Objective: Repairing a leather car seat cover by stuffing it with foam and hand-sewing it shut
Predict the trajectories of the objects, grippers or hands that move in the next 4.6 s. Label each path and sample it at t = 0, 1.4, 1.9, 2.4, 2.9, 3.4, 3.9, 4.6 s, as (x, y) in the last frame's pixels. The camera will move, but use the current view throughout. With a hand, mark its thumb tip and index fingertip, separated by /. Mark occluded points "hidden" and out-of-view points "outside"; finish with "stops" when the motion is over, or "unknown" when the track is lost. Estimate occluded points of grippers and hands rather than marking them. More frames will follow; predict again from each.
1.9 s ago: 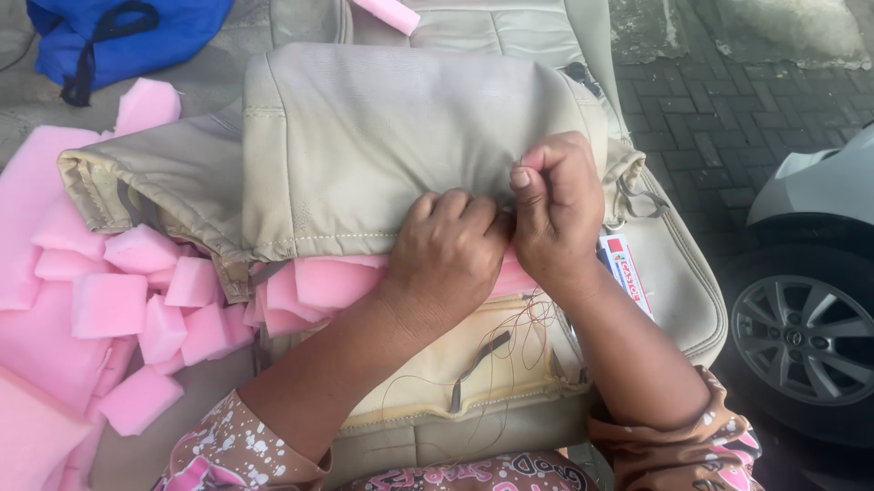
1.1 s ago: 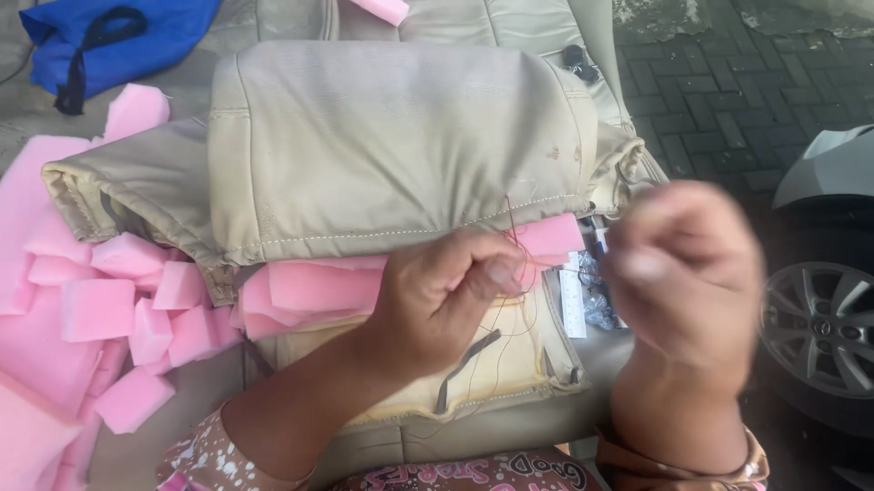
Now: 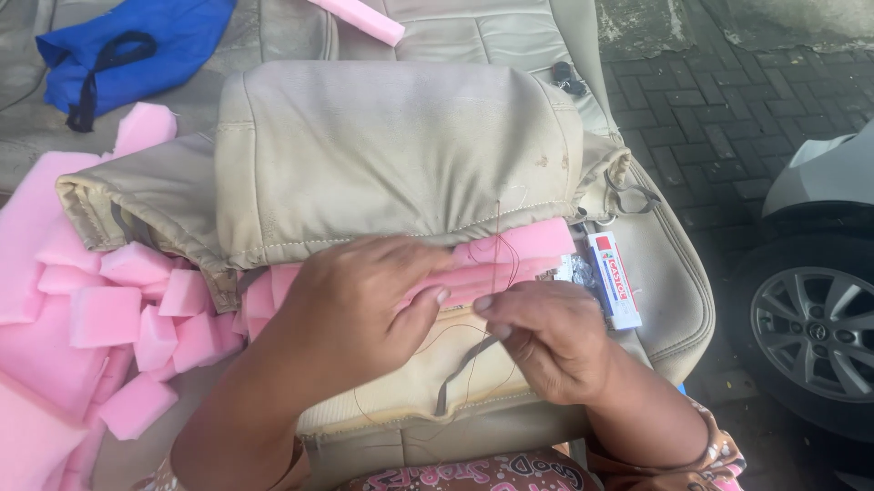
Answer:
sewing needle with red thread: (492, 303) (500, 267) (470, 379) (540, 251) (511, 219) (512, 210) (515, 162) (510, 203)
left hand: (438, 295)/(464, 266) (497, 384)/(533, 384) (457, 292)/(494, 268) (438, 296)/(447, 293) (464, 185)/(470, 187) (477, 200)/(490, 179) (479, 206)/(492, 196) (484, 231)/(488, 232)
right hand: (501, 321)/(482, 311) (524, 238)/(516, 221) (500, 421)/(478, 427) (562, 264)/(527, 239) (521, 247)/(514, 238) (522, 213)/(516, 210) (517, 218)/(527, 228) (522, 199)/(520, 199)

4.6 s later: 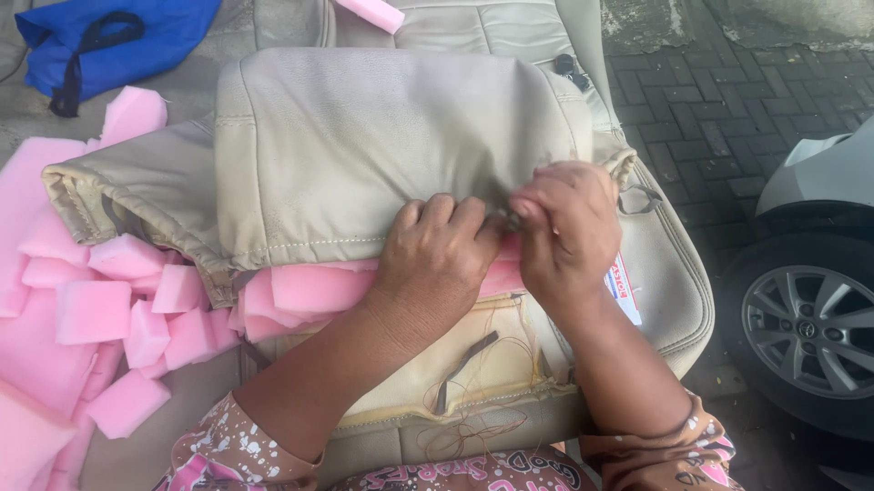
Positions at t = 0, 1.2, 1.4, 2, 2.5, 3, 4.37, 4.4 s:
sewing needle with red thread: (516, 202) (504, 258) (488, 351) (510, 268) (478, 373) (498, 267) (507, 289) (504, 296)
left hand: (487, 229)/(491, 230) (463, 365)/(488, 356) (427, 245)/(473, 218) (467, 325)/(485, 336) (447, 251)/(490, 221) (460, 374)/(448, 385) (458, 353)/(439, 293) (463, 348)/(451, 277)
right hand: (529, 198)/(526, 198) (497, 263)/(481, 255) (500, 401)/(475, 399) (515, 257)/(506, 205) (485, 416)/(457, 419) (517, 267)/(511, 256) (522, 303)/(489, 283) (520, 306)/(491, 288)

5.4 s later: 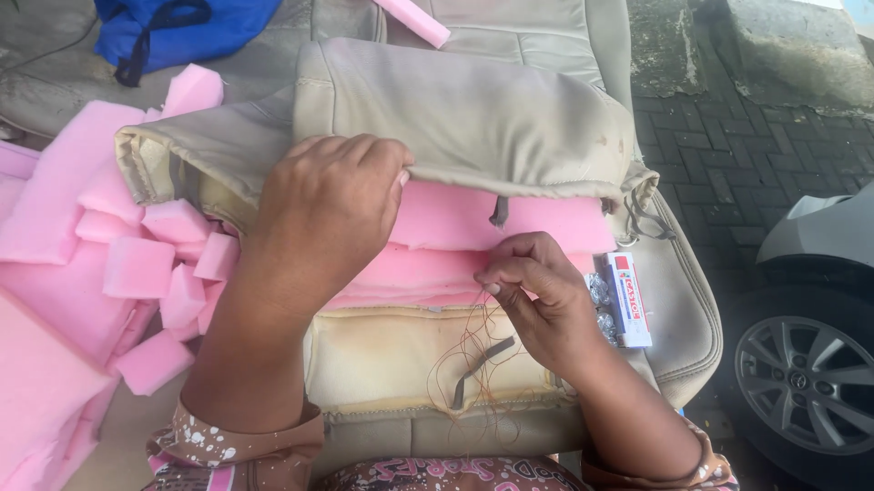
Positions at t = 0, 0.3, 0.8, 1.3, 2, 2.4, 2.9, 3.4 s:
beige leather seat cover: (437, 125) (440, 122) (441, 122) (443, 125) (435, 134) (425, 138) stops
sewing needle with red thread: (483, 286) (474, 217) (478, 203) (451, 149) (457, 244) (507, 218) (559, 240) (675, 288)
left hand: (384, 172)/(389, 177) (412, 169)/(414, 169) (419, 181)/(417, 197) (427, 201)/(430, 198) (441, 187)/(439, 185) (502, 243)/(510, 236) (509, 281)/(492, 183) (473, 226)/(463, 235)
right hand: (494, 277)/(486, 276) (497, 245)/(493, 238) (485, 221)/(484, 221) (467, 200)/(477, 212) (482, 253)/(491, 242) (489, 241)/(499, 214) (521, 246)/(510, 237) (745, 285)/(739, 267)

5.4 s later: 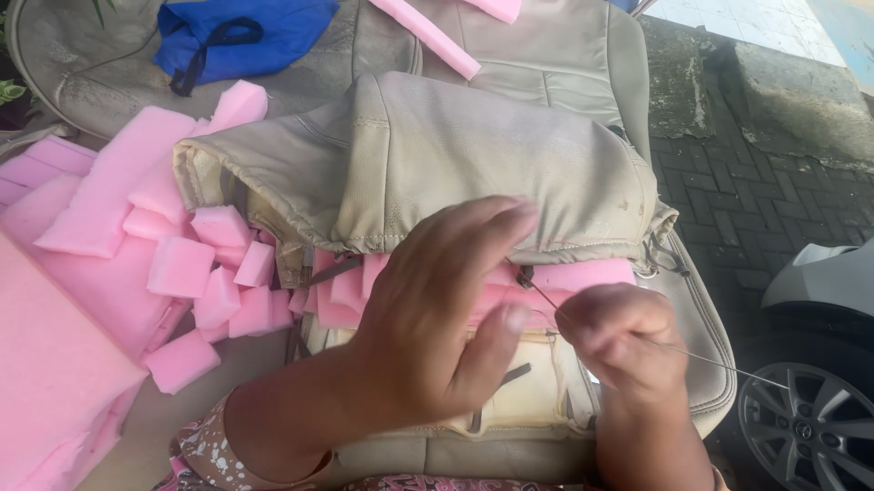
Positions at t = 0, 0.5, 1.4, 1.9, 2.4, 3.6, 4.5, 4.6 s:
beige leather seat cover: (475, 169) (475, 169) (479, 172) (486, 173) (486, 173) (474, 156) (464, 153) (463, 154)
sewing needle with red thread: (710, 363) (570, 295) (646, 346) (598, 280) (610, 324) (519, 263) (478, 213) (472, 177)
left hand: (507, 328)/(525, 242) (564, 412)/(581, 407) (513, 264)/(503, 274) (507, 224)/(517, 231) (552, 487)/(546, 477) (440, 179)/(446, 177) (459, 197)/(454, 195) (460, 200)/(450, 203)
right hand: (611, 345)/(587, 342) (561, 279)/(554, 235) (555, 319)/(547, 308) (528, 271)/(531, 211) (540, 315)/(525, 284) (530, 288)/(511, 302) (480, 234)/(479, 229) (485, 224)/(486, 234)

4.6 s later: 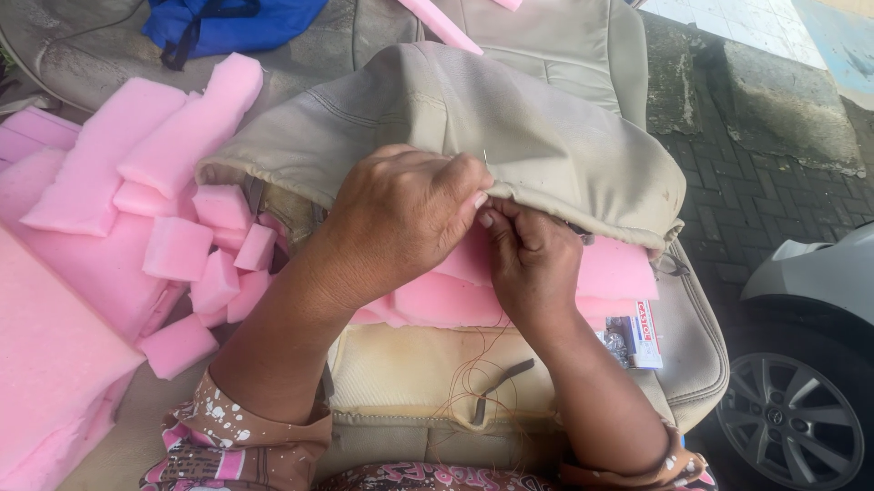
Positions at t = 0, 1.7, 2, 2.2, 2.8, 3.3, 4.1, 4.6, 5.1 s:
beige leather seat cover: (485, 139) (481, 167) (498, 162) (498, 162) (498, 162) (498, 162) (498, 162) (496, 167) (507, 171)
sewing needle with red thread: (485, 164) (649, 321) (505, 276) (517, 286) (589, 299) (532, 299) (540, 329) (606, 273) (644, 278)
left hand: (480, 187)/(470, 190) (465, 218)/(460, 223) (569, 361)/(602, 348) (621, 472)/(655, 451) (576, 335)/(591, 319) (550, 382)/(582, 379) (534, 487)/(502, 467) (439, 237)/(447, 217) (572, 274)/(588, 235)
right hand: (497, 213)/(498, 222) (872, 388)/outside (516, 310)/(520, 262) (526, 304)/(518, 296) (621, 319)/(603, 305) (561, 326)/(541, 318) (559, 335)/(529, 300) (620, 274)/(599, 249) (653, 275)/(653, 273)

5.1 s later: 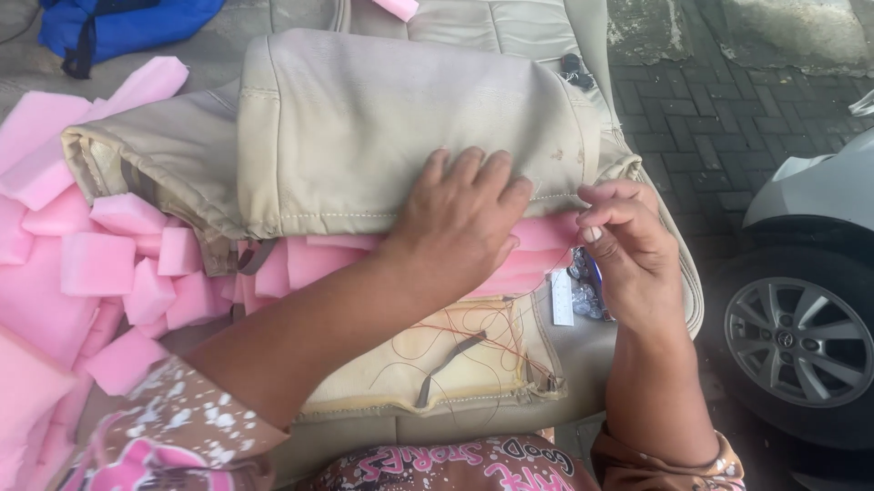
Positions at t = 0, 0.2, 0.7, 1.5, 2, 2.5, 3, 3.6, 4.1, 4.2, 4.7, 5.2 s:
sewing needle with red thread: (576, 229) (573, 228) (545, 192) (540, 179) (759, 185) (517, 300) (501, 341) (509, 268) (518, 394) (520, 365) (518, 237) (508, 314)
left hand: (508, 235)/(512, 192) (521, 184)/(514, 193) (516, 163)/(511, 178) (521, 202)/(515, 204) (545, 241)/(536, 175) (496, 307)/(480, 319) (489, 232)/(535, 218) (486, 365)/(520, 372) (516, 255)/(524, 255) (513, 270)/(525, 268) (458, 464)/(509, 444) (492, 263)/(511, 228)
right hand: (586, 225)/(584, 223) (576, 228)/(580, 221) (560, 225)/(559, 219) (544, 179)/(556, 164) (747, 210)/(721, 208) (489, 274)/(481, 274) (498, 424)/(473, 434) (520, 260)/(505, 252) (529, 448)/(505, 454) (573, 421)/(555, 430) (527, 239)/(523, 243) (561, 330)/(509, 310)

